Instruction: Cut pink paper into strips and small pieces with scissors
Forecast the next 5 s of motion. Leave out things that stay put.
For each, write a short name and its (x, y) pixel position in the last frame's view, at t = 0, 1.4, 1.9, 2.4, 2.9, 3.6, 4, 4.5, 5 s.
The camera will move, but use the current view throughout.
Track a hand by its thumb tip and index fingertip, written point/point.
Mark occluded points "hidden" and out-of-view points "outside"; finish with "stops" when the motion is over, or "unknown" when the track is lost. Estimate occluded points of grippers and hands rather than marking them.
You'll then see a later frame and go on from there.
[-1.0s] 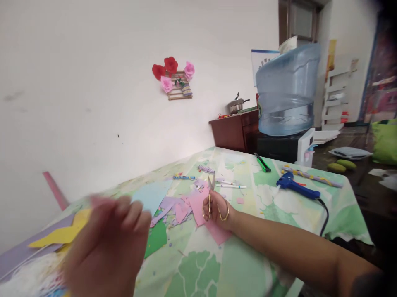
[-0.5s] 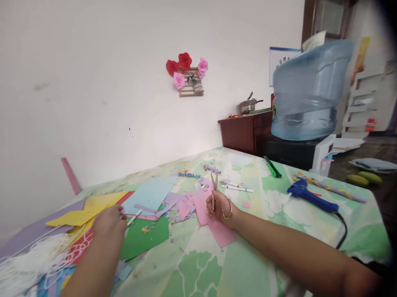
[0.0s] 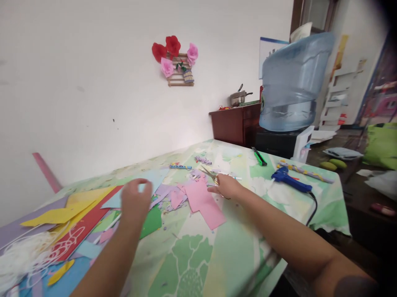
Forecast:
gold-handled scissors: (215, 177) (207, 188) (202, 194) (211, 181) (216, 176) (196, 205) (194, 207) stops
pink paper sheet: (203, 203) (188, 187) (183, 199) (186, 207) (188, 176) (136, 180) (155, 180) (158, 179) (160, 178)
left hand: (162, 187)/(162, 186) (186, 195)/(196, 197) (182, 194)/(182, 193) (179, 193)/(181, 195) (195, 199)/(200, 202) (161, 180)/(156, 183) (176, 186)/(171, 187) (175, 183)/(173, 187) (177, 183)/(177, 185)
right hand: (209, 190)/(219, 186) (197, 201)/(204, 197) (195, 204)/(196, 203) (203, 186)/(208, 193) (207, 178)/(208, 184) (189, 211)/(197, 213) (187, 213)/(194, 216) (187, 210)/(193, 218) (187, 211)/(192, 220)

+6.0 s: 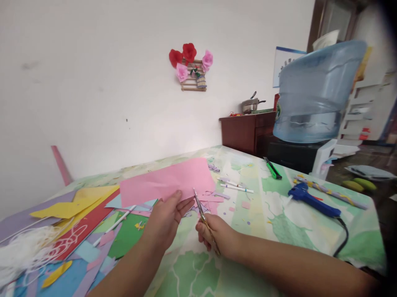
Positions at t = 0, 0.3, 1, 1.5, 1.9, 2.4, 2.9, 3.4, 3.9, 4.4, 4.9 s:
gold-handled scissors: (203, 218) (203, 218) (203, 216) (203, 215) (222, 190) (225, 188) (216, 200) (230, 185) (222, 190) (222, 192) (205, 217)
pink paper sheet: (169, 183) (169, 181) (169, 181) (151, 177) (188, 191) (193, 190) (183, 180) (193, 188) (200, 197) (199, 190) (182, 179)
left hand: (182, 192)/(183, 191) (182, 191)/(183, 189) (182, 190)/(181, 190) (169, 183)/(168, 185) (189, 203)/(186, 203) (189, 199)/(191, 197) (180, 197)/(182, 193) (178, 205)/(192, 199) (178, 203)/(186, 190) (189, 197)/(193, 200) (174, 186)/(176, 184)
right hand: (195, 224)/(200, 235) (195, 225)/(198, 232) (194, 225)/(198, 232) (197, 223)/(199, 228) (210, 198)/(206, 200) (212, 196)/(207, 192) (211, 203)/(209, 209) (220, 191)/(214, 195) (212, 200)/(212, 200) (211, 199)/(216, 200) (203, 227)/(211, 235)

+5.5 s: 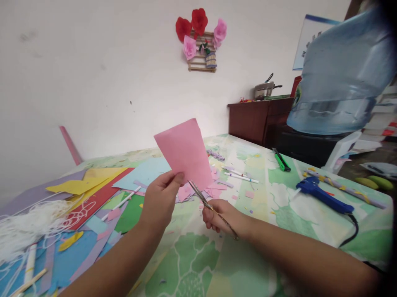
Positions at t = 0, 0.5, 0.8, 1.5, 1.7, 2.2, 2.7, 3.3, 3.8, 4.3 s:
pink paper sheet: (186, 154) (194, 166) (197, 170) (201, 176) (198, 172) (199, 170) (198, 174) (198, 168) (200, 177) (199, 175)
left hand: (184, 174)/(184, 176) (189, 179)/(189, 185) (194, 183)/(191, 196) (195, 184)/(192, 196) (195, 183)/(192, 195) (192, 180)/(192, 191) (192, 179)/(192, 185) (194, 181)/(194, 190) (201, 189)/(197, 199) (203, 189)/(202, 195)
right hand: (203, 211)/(207, 224) (203, 209)/(207, 225) (204, 207)/(204, 226) (200, 215)/(202, 224) (199, 216)/(204, 223) (196, 220)/(203, 222) (195, 225)/(199, 217) (199, 216)/(208, 219) (205, 214)/(204, 220) (205, 215)/(197, 214)

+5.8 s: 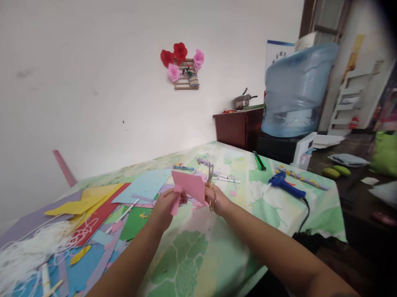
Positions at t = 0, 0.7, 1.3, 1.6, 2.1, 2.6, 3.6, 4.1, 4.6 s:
gold-handled scissors: (210, 183) (218, 189) (220, 167) (183, 206) (177, 217) (177, 225) stops
pink paper sheet: (190, 186) (195, 201) (211, 203) stops
small pink paper strip: (176, 200) (178, 227) (163, 229) (161, 229) (162, 219) (163, 225) (164, 226) (164, 226) (161, 223)
left hand: (181, 192)/(186, 195) (182, 214)/(185, 214) (169, 214)/(173, 214) (168, 210)/(171, 212) (168, 220)/(171, 225) (168, 227)/(170, 237) (167, 227)/(171, 233) (168, 227)/(171, 237) (164, 225)/(169, 228)
right hand: (202, 183)/(201, 189) (204, 196)/(204, 192) (212, 172)/(215, 175) (180, 218)/(192, 213) (175, 234)/(185, 221) (174, 246)/(186, 230) (175, 245)/(188, 233) (176, 244)/(189, 233) (176, 242)/(190, 230)

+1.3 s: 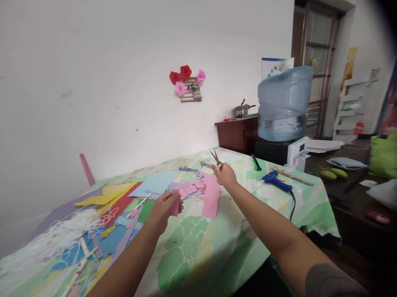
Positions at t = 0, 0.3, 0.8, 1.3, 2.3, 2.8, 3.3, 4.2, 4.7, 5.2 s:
gold-handled scissors: (218, 163) (189, 191) (184, 202) (184, 208) stops
left hand: (179, 193)/(181, 195) (178, 191)/(180, 194) (177, 201)/(179, 206) (177, 207)/(179, 214) (176, 207)/(179, 213) (177, 207)/(179, 215) (175, 205)/(178, 208) (176, 205)/(178, 212) stops
right hand: (211, 166)/(215, 170) (186, 199)/(196, 198) (182, 213)/(190, 207) (182, 220)/(191, 213) (183, 221)/(193, 215) stops

